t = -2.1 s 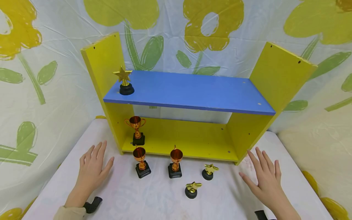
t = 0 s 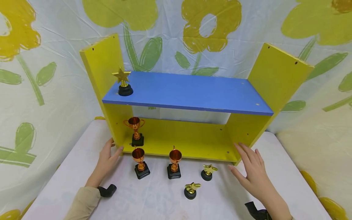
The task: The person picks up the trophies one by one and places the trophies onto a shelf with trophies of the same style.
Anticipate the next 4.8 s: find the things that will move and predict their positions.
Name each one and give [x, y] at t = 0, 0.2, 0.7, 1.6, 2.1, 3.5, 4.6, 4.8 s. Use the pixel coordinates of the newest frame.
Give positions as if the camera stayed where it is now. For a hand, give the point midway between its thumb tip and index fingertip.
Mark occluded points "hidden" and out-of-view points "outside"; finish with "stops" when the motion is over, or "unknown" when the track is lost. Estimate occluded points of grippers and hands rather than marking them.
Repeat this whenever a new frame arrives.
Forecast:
right hand: [237, 156] [235, 154] [231, 153] [225, 161] [220, 164] [216, 167] stops

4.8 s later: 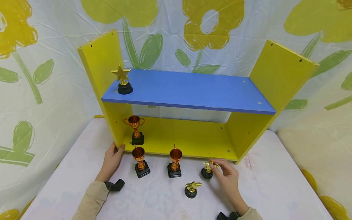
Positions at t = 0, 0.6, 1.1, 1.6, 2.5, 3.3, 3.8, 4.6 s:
gold star trophy with black base: [208, 170] [208, 169] [209, 167] [211, 164] [213, 156] [215, 148] [217, 141] [213, 133]
right hand: [217, 164] [217, 163] [218, 162] [220, 158] [223, 149] [228, 141] [229, 133] [226, 124]

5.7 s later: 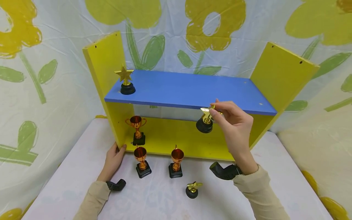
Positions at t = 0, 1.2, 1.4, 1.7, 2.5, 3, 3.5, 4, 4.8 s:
gold star trophy with black base: [206, 119] [199, 100] [196, 96] [192, 93] [190, 86] stops
right hand: [218, 109] [210, 86] [205, 83] [200, 78] [197, 72] [197, 73] [200, 70] [217, 73] [228, 93]

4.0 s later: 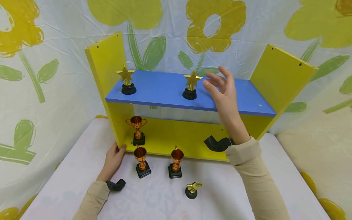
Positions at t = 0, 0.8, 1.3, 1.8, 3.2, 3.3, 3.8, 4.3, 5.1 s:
right hand: [217, 74] [228, 93] [240, 112] [235, 141] [203, 178] [203, 181] [199, 187] stops

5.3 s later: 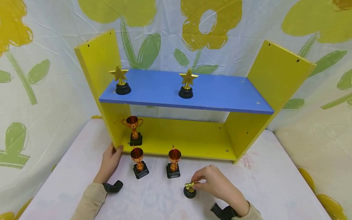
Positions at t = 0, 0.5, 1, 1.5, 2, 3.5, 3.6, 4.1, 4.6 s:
gold star trophy with black base: [190, 189] [191, 188] [192, 188] [193, 187] [195, 187] [200, 180] [200, 180] [202, 176] [205, 173]
right hand: [198, 186] [198, 185] [199, 185] [200, 184] [202, 182] [206, 175] [207, 174] [209, 172] [211, 167]

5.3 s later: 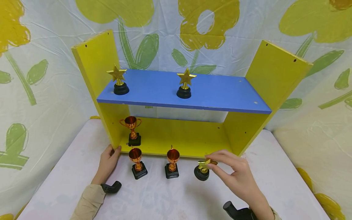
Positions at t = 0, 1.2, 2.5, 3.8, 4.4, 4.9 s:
gold star trophy with black base: [203, 169] [210, 164] [221, 158] [227, 142] [229, 132] [235, 120]
right hand: [212, 163] [222, 157] [232, 149] [239, 133] [242, 122] [250, 108]

